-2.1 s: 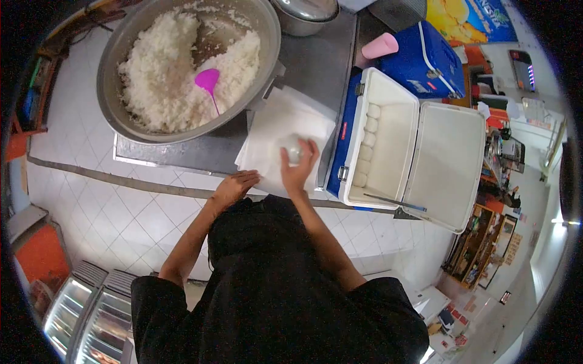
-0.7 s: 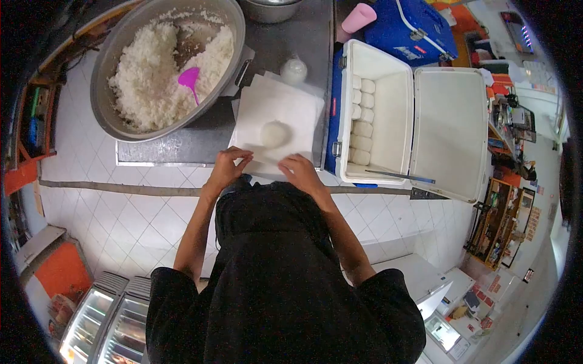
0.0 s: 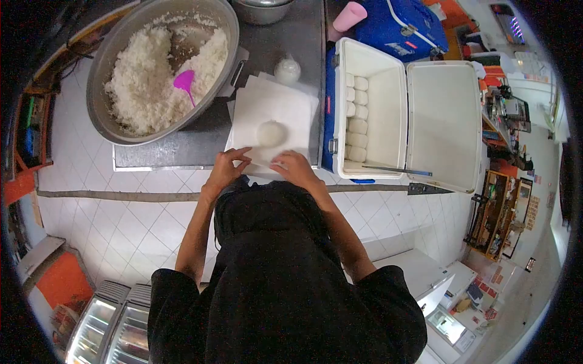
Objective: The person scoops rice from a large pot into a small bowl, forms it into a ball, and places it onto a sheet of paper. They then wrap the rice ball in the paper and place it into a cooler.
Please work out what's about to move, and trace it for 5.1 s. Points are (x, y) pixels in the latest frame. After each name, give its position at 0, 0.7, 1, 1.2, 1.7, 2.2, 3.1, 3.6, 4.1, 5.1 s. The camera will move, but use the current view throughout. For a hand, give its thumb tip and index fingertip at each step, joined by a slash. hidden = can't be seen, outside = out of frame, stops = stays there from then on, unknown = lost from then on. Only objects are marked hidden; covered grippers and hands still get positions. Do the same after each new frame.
left hand: (247, 162)/(250, 148) (253, 157)/(252, 142) (252, 157)/(252, 153) (253, 157)/(252, 153) (257, 152)/(255, 149) (265, 160)/(272, 146) (272, 162)/(276, 136) (270, 166)/(272, 143) (259, 152)/(257, 134) (252, 139)/(254, 113)
right hand: (273, 167)/(275, 162) (269, 160)/(270, 158) (276, 156)/(277, 154) (276, 155)/(277, 153) (284, 156)/(288, 150) (304, 135)/(305, 135) (293, 109)/(290, 99) (282, 144)/(280, 134) (283, 150)/(285, 136) (290, 137)/(287, 134)

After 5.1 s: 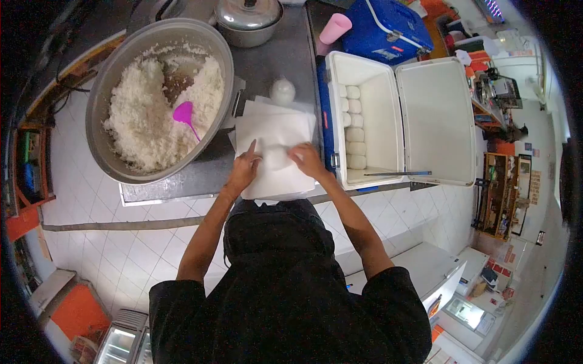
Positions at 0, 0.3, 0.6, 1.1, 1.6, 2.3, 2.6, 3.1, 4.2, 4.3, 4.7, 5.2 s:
small white bowl: (282, 91) (282, 91) (282, 91) (282, 91) (282, 91) (282, 91) (282, 91) (282, 91) (283, 89) (295, 90) (96, 179) (93, 152)
magenta rice paddle: (185, 116) (185, 116) (185, 116) (185, 116) (185, 116) (185, 116) (185, 116) (185, 116) (185, 116) (185, 116) (181, 113) (196, 111)
white rice ball: (274, 157) (275, 156) (279, 164) (334, 141) (365, 140) (351, 137) (349, 134) hidden hidden hidden hidden hidden
white wrapping paper sheet: (274, 157) (275, 156) (279, 164) (332, 140) (365, 140) (351, 137) (349, 134) hidden hidden hidden hidden hidden
left hand: (257, 163)/(256, 139) (257, 156)/(262, 143) (268, 164)/(273, 150) (312, 142)/(322, 121) (371, 146)/(366, 123) (260, 251)/(262, 260) (259, 246)/(261, 255) (206, 267)/(211, 279) (159, 234)/(155, 231) (146, 219)/(149, 214) (70, 166)/(95, 145) (71, 154)/(86, 138)
right hand: (293, 157)/(290, 154) (286, 152)/(284, 145) (291, 165)/(287, 156) (323, 153)/(322, 135) (348, 150)/(352, 138) (348, 137)/(345, 138) (342, 224)/(338, 223) (298, 257)/(307, 264) (274, 87)/(290, 77) (291, 84)/(305, 80) (165, 119)/(169, 107) (181, 111)/(178, 99)

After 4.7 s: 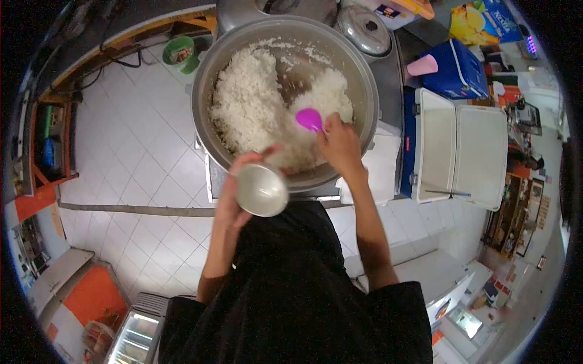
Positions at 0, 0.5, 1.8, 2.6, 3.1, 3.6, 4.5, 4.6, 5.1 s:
small white bowl: (261, 189) (215, 148) (230, 147) (278, 111) (265, 119) (216, 149) (230, 151) (236, 147) (257, 122)
magenta rice paddle: (311, 121) (324, 122) (318, 138) (295, 105) (285, 109) (286, 162) (301, 153) (298, 137) (287, 110)
left hand: (226, 173)/(261, 149) (180, 147)/(205, 128) (197, 139)/(217, 126) (258, 93)/(278, 88) (245, 105)/(262, 102) (183, 145)/(200, 132) (199, 138)/(219, 130) (207, 130)/(228, 125) (237, 105)/(256, 100)
right hand: (325, 133)/(329, 122) (340, 129)/(333, 115) (319, 143)/(308, 137) (310, 128)/(313, 133) (305, 125)/(304, 129) (304, 168)/(303, 164) (316, 159)/(309, 155) (316, 148)/(307, 136) (312, 136)/(305, 132)

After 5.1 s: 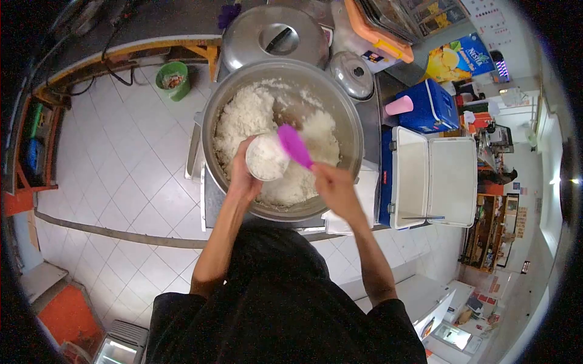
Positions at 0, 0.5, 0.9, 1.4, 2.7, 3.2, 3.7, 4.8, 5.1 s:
small white bowl: (267, 157) (269, 157) (261, 158) (367, 214) (236, 214) (203, 175) (217, 170) (280, 143) (279, 148)
magenta rice paddle: (295, 147) (274, 157) (287, 153) (356, 159) (285, 138) (293, 130) (274, 181) (312, 141) (307, 142)
left hand: (251, 139)/(268, 136) (256, 141)/(265, 141) (241, 149)/(253, 143) (359, 207)/(356, 205) (209, 212)/(221, 190) (197, 180)/(187, 163) (216, 183)/(203, 163) (262, 131)/(282, 129) (262, 135)/(278, 133)
right hand: (317, 170)/(310, 167) (285, 178)/(287, 182) (306, 171)/(300, 179) (384, 200)/(366, 195) (283, 145)/(286, 133) (313, 138)/(314, 134) (285, 188)/(282, 184) (330, 169)/(324, 155) (315, 161)/(318, 168)

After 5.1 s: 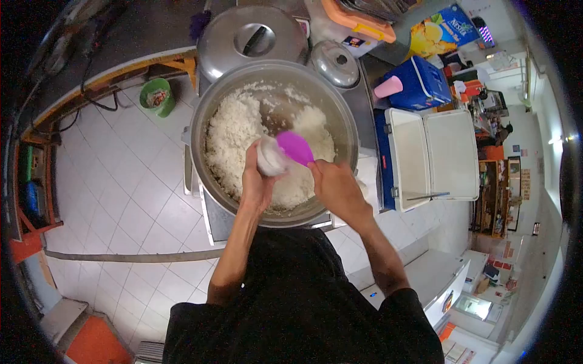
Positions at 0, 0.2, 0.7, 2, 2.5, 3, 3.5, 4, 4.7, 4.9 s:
small white bowl: (271, 157) (263, 163) (214, 185) (266, 157) (252, 155) (263, 160) (246, 162) (364, 182) (351, 128) (351, 128)
magenta rice paddle: (297, 149) (270, 162) (262, 193) (277, 153) (268, 168) (294, 133) (261, 164) (289, 132) stops
left hand: (251, 146)/(267, 140) (243, 151)/(256, 143) (186, 185)/(198, 169) (244, 151)/(256, 140) (230, 152)/(242, 141) (242, 152)/(254, 142) (230, 155)/(244, 143) (345, 183)/(358, 175) (343, 226)/(346, 210) (334, 221)/(340, 206)
right hand: (309, 166)/(314, 171) (284, 180)/(289, 182) (285, 196)/(274, 185) (297, 180)/(297, 179) (295, 186)/(295, 185) (311, 158)/(297, 165) (297, 184)/(291, 184) (377, 210)/(398, 153) (373, 169)/(372, 163) (376, 203)/(375, 199)

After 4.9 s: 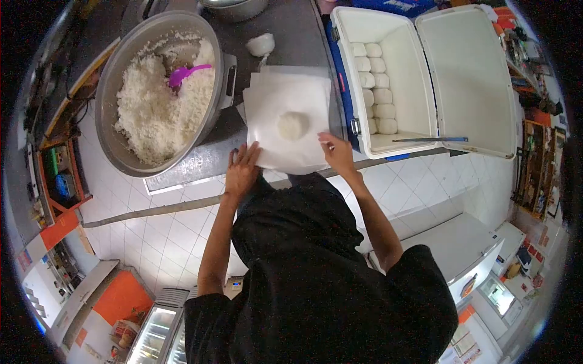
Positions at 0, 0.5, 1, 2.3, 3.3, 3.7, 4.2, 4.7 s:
left hand: (257, 167)/(259, 148) (248, 159)/(250, 153) (248, 158)/(249, 152) (292, 160)/(289, 136) (275, 144)/(272, 125) (274, 133)/(275, 131) (272, 141)/(275, 133) (267, 132)/(274, 113)
right hand: (322, 142)/(321, 137) (309, 164)/(308, 156) (297, 162)/(298, 157) (311, 102)/(309, 89) (297, 145)/(302, 129) (303, 131)/(304, 120) (305, 130)/(307, 128) (305, 129)/(306, 123)

